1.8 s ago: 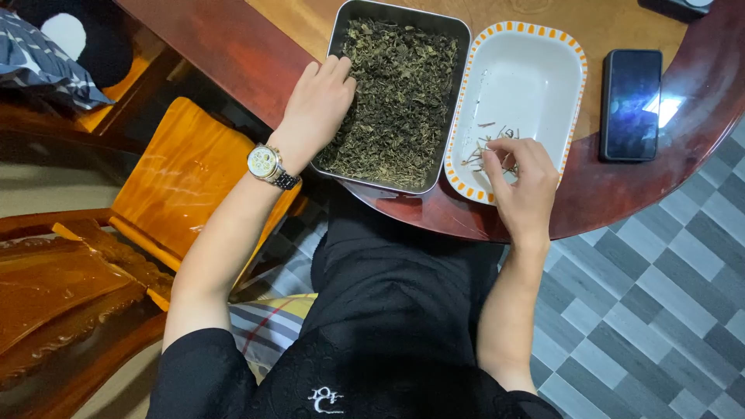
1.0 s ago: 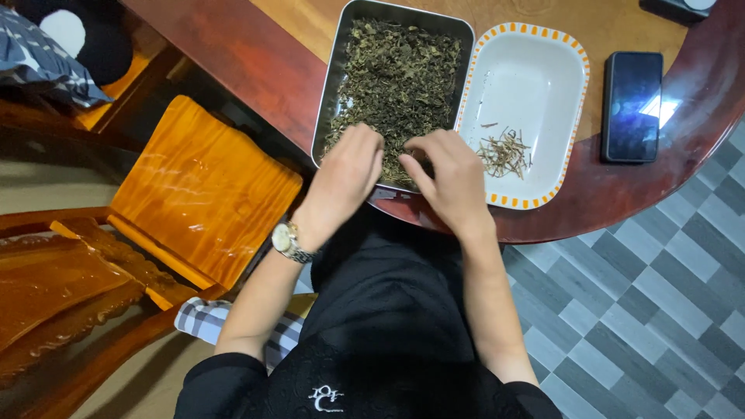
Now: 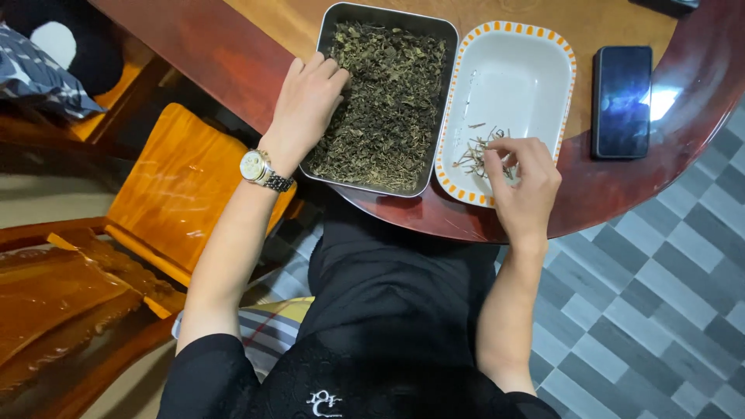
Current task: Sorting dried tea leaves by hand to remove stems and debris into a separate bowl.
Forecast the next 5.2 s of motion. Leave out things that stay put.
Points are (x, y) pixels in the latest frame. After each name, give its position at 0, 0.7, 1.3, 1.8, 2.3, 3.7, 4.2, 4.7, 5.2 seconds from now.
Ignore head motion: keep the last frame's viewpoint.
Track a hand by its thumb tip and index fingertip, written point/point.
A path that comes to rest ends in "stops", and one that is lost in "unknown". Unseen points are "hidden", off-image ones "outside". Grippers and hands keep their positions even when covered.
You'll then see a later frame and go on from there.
left hand: (338, 88)/(338, 92) (333, 93)/(342, 88) (335, 104)/(331, 92) (324, 95)/(332, 100) (383, 153)/(388, 150) (387, 157)/(376, 147) (315, 92)/(321, 90) (321, 90)/(329, 84) (313, 98)/(326, 86)
right hand: (491, 150)/(489, 154) (487, 149)/(488, 152) (486, 150)/(487, 152) (484, 150)/(486, 153) (387, 151)/(392, 146) (426, 106)/(429, 94) (424, 107)/(429, 96) (424, 110)/(430, 97) (416, 97)/(425, 92)

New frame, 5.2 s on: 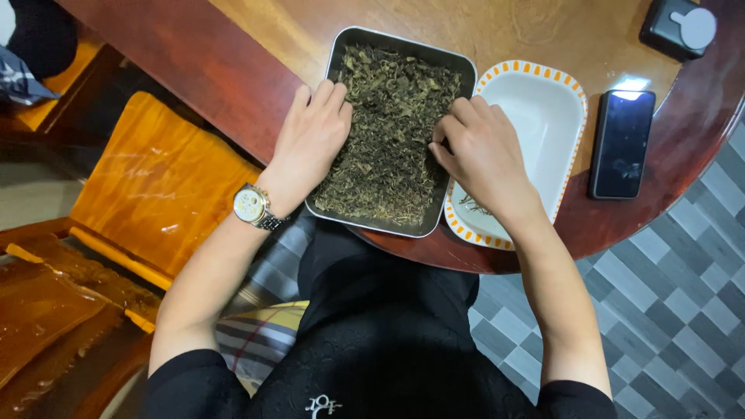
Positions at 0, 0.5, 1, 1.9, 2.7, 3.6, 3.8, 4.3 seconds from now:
left hand: (323, 130)/(339, 120) (357, 133)/(357, 131) (483, 199)/(502, 195) (346, 141)/(350, 137) (385, 147)/(386, 144) (393, 137)/(391, 137) (383, 154)/(387, 150) (371, 137)/(374, 141)
right hand: (436, 141)/(447, 139) (458, 161)/(459, 157) (533, 202)/(537, 201) (494, 196)/(499, 193) (492, 194)/(496, 194) (494, 198)/(499, 199) stops

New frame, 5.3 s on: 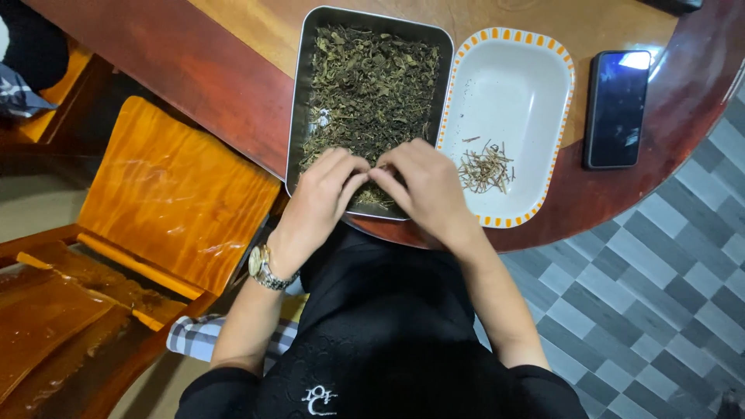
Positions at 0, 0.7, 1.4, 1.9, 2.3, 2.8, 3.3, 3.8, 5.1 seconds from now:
thin dried tea stem: (369, 172) (473, 200) hidden hidden hidden hidden hidden hidden hidden
left hand: (370, 177)/(372, 173) (472, 204)/(470, 199) (474, 190)/(512, 175) (362, 141)/(361, 142) (322, 116)/(335, 119) (313, 134)/(327, 123) (314, 163)/(310, 162) (308, 170)/(311, 165) (459, 183)/(490, 176)
right hand: (371, 171)/(379, 167) (474, 197)/(473, 203) (554, 175)/(556, 183) (457, 122)/(466, 111) (431, 95)/(442, 80) (434, 82)/(441, 84) (368, 133)/(377, 127) (379, 133)/(385, 129) (500, 177)/(505, 179)

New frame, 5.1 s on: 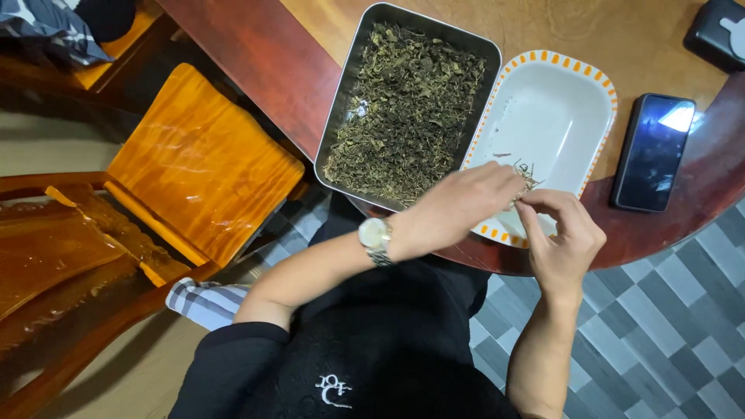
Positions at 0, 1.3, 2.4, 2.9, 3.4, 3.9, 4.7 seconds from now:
thin dried tea stem: hidden hidden hidden hidden (421, 187) (507, 195) hidden
left hand: (479, 195)/(511, 192) (374, 125)/(372, 118) (372, 125)/(372, 120) (375, 143)/(371, 144) (405, 177)/(399, 178) (449, 123)/(452, 111) (456, 102)/(465, 102)
right hand: (521, 197)/(526, 198) (506, 196)/(509, 195) (492, 196)/(494, 192) (444, 178)/(445, 169) (435, 187)/(439, 184) (512, 195)/(515, 189) (513, 194)/(515, 190)

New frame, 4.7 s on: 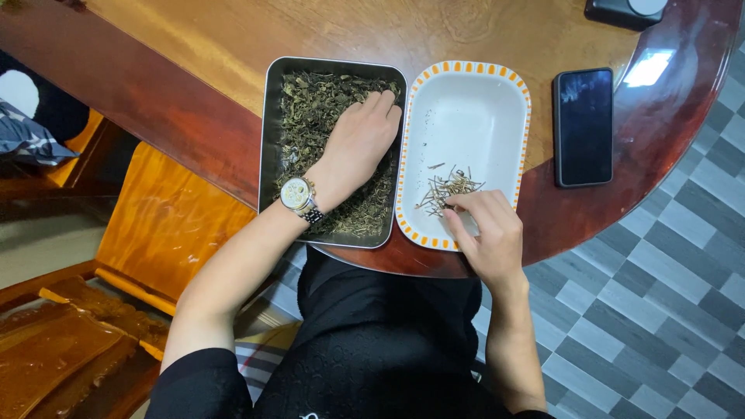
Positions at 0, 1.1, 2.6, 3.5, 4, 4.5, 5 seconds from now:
thin dried tea stem: hidden hidden hidden (340, 224) (419, 200) hidden hidden
left hand: (379, 127)/(387, 125) (357, 122)/(373, 121) (361, 138)/(356, 137) (339, 226)/(339, 220) (277, 178)/(273, 182) (282, 170)/(283, 174) (288, 191)/(289, 186)
right hand: (446, 206)/(446, 201) (444, 205)/(445, 204) (441, 205)/(442, 199) (341, 221)/(343, 221) (423, 194)/(423, 197) (439, 194)/(442, 194) (402, 192)/(404, 186)

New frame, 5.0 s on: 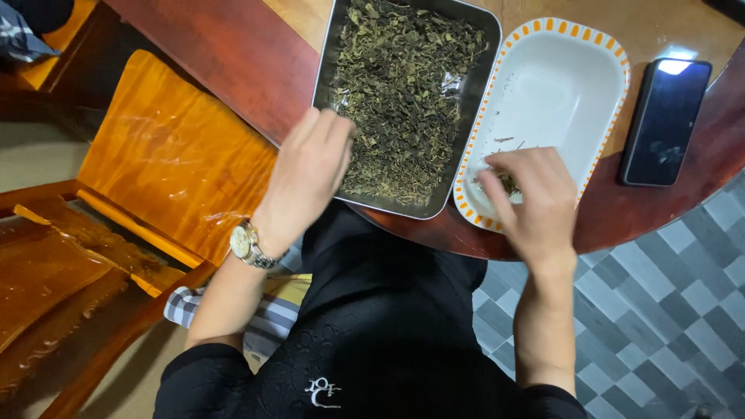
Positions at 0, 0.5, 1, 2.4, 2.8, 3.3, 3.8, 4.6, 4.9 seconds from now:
thin dried tea stem: hidden (395, 195) (507, 185) hidden hidden hidden hidden hidden hidden
thin dried tea stem: hidden hidden hidden (408, 159) (449, 164) (523, 182) hidden hidden hidden
left hand: (345, 142)/(349, 137) (392, 198)/(393, 196) (342, 111)/(343, 111) (398, 163)/(402, 158) (398, 143)/(391, 142) (396, 106)/(410, 104) (410, 128)/(413, 123) (407, 117)/(412, 113) (395, 118)/(421, 109)
right hand: (482, 166)/(487, 159) (401, 189)/(404, 189) (515, 182)/(515, 185) (416, 171)/(420, 149) (464, 169)/(464, 167) (534, 185)/(535, 183) (506, 179)/(512, 171) (532, 181)/(536, 179) (529, 183)/(534, 176)

